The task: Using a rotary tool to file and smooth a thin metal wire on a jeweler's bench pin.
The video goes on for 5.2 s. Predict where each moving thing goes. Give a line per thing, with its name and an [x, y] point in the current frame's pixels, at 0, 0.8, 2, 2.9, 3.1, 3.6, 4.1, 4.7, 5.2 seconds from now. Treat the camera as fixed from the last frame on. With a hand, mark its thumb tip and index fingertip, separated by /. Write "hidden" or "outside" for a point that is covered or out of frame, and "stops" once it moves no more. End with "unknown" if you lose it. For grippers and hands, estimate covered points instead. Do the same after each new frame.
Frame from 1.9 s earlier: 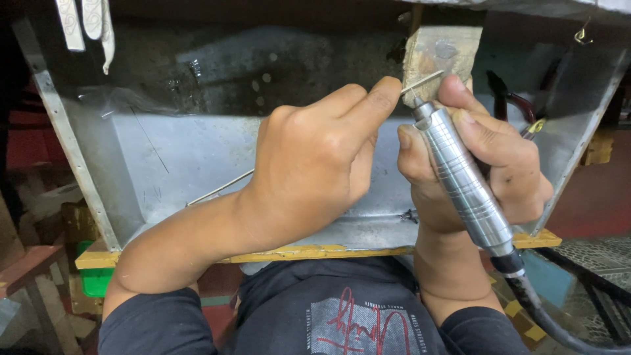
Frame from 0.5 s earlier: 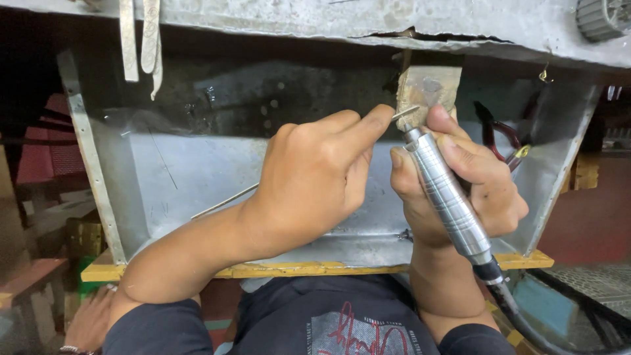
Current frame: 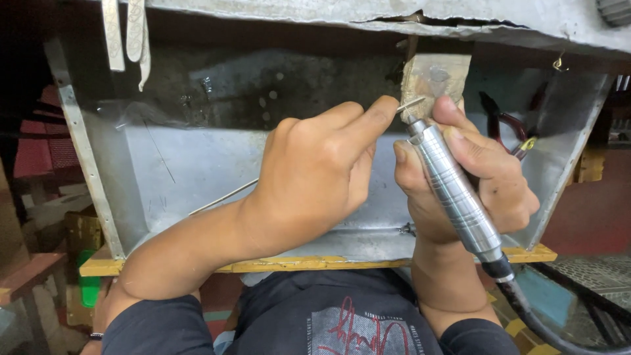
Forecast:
long thin metal strip: [250, 183] [252, 183] [252, 182] [233, 186] [239, 183] stops
right hand: [398, 147]/[453, 145] [394, 150]/[453, 143] [397, 146]/[456, 145] [405, 142]/[459, 143] [402, 144]/[459, 143] [408, 138]/[458, 144] [401, 149]/[458, 144] [399, 136]/[456, 143] [404, 137]/[457, 143]

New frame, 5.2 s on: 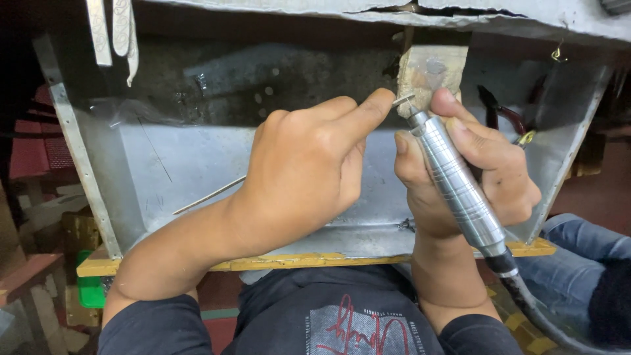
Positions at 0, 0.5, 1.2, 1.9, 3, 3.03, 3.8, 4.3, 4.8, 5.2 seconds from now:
silver rotary tool handpiece: [456, 183] [456, 184] [534, 212] [483, 172] [509, 242] [507, 240] [510, 248] [495, 214] [489, 201] [475, 201]
long thin metal strip: [240, 180] [243, 180] [374, 114] [324, 245] [311, 145] [304, 143] [314, 150] [346, 146] [228, 168] [283, 145]
left hand: [351, 134]/[389, 95] [348, 140]/[388, 97] [359, 131]/[389, 114] [344, 158]/[352, 131] [180, 67]/[177, 64] [170, 67]/[170, 65] [163, 86]/[175, 86] [166, 108]/[229, 125] [412, 274]/[405, 248] [359, 169]/[388, 179]
right hand: [402, 132]/[456, 137] [398, 129]/[453, 137] [496, 156]/[504, 159] [460, 129]/[454, 145] [470, 231]/[471, 198] [461, 222]/[472, 198] [459, 217]/[486, 207] [467, 188]/[481, 178] [462, 186]/[463, 177] [444, 178]/[441, 164]

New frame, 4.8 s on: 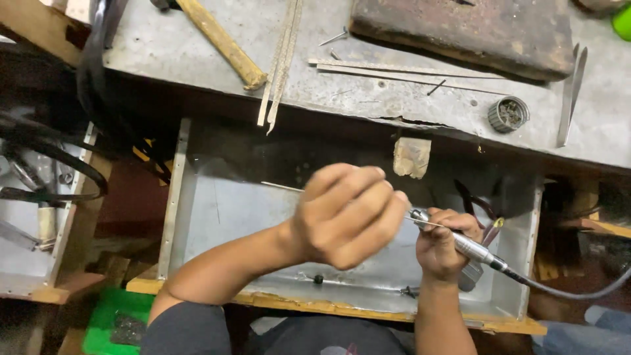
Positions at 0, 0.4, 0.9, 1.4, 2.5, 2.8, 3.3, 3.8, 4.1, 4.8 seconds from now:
silver rotary tool handpiece: [461, 243] [451, 241] [440, 239] [430, 241] [472, 236] [617, 186] [611, 117] [595, 114] [595, 116] [445, 207]
long thin metal strip: [298, 190] [323, 191] [390, 157] [394, 171] [389, 154] [388, 149] [390, 148] [393, 150] [396, 153] [303, 189]
left hand: [401, 196]/[399, 196] [372, 210]/[391, 214] [386, 170]/[393, 165] [387, 183]/[395, 180] [384, 160]/[387, 158] [385, 153]/[388, 152] [387, 151]/[389, 151] [391, 152]/[392, 152] [394, 155]/[395, 155] [389, 165]/[393, 160]
right hand: [441, 230]/[443, 227] [429, 223]/[427, 216] [424, 226]/[418, 211] [404, 220]/[405, 216] [442, 217]/[445, 213] [564, 143]/[571, 148] [541, 87]/[553, 101] [536, 85]/[549, 98] [535, 85]/[549, 99] [416, 188]/[440, 178]

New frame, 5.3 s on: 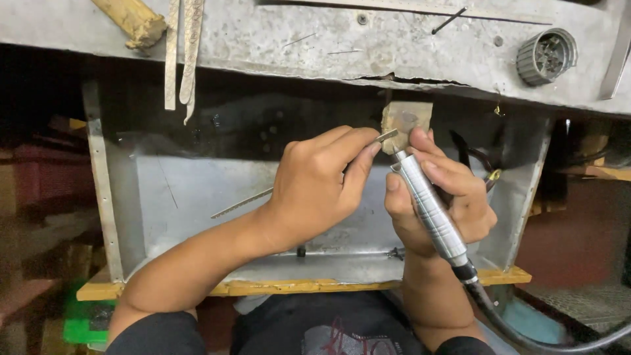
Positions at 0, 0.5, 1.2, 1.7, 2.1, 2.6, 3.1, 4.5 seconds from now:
left hand: [373, 147]/[379, 141] [370, 146]/[376, 147] [369, 148]/[377, 142] [360, 152]/[377, 140] stops
right hand: [391, 179]/[427, 167] [390, 174]/[425, 168] [391, 175]/[427, 169] [390, 174]/[426, 169] [389, 166]/[425, 169] [389, 165]/[428, 167] [389, 171]/[429, 169] [392, 156]/[426, 168]

